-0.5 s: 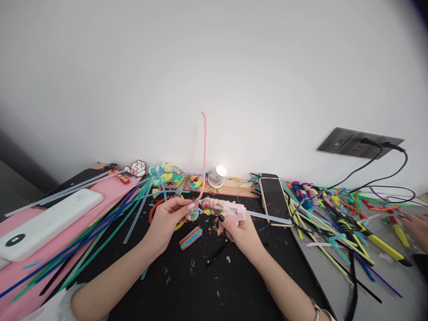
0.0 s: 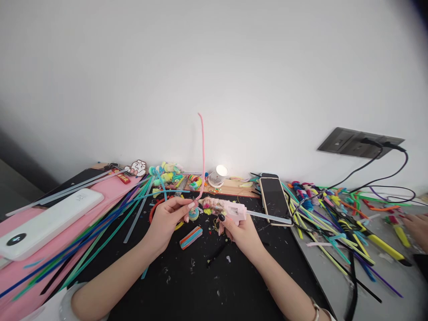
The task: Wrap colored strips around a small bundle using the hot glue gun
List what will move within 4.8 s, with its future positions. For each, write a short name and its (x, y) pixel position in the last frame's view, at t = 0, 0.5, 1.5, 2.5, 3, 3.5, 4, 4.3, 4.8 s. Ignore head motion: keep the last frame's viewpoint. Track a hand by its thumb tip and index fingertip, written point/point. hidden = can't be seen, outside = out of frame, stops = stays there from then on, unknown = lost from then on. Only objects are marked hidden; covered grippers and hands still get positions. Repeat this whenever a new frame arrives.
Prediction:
long pink pipe cleaner: (203, 160) (199, 159) (194, 159) (265, 209) (269, 224) (255, 229) (253, 239) (253, 262) (242, 269)
left hand: (196, 204)/(193, 204) (194, 202)/(191, 202) (191, 200)/(189, 198) (206, 219)/(204, 223) (203, 213)/(199, 212) (202, 211)/(196, 211) (203, 213)/(197, 211) (203, 212)/(197, 212) (207, 215)/(200, 216)

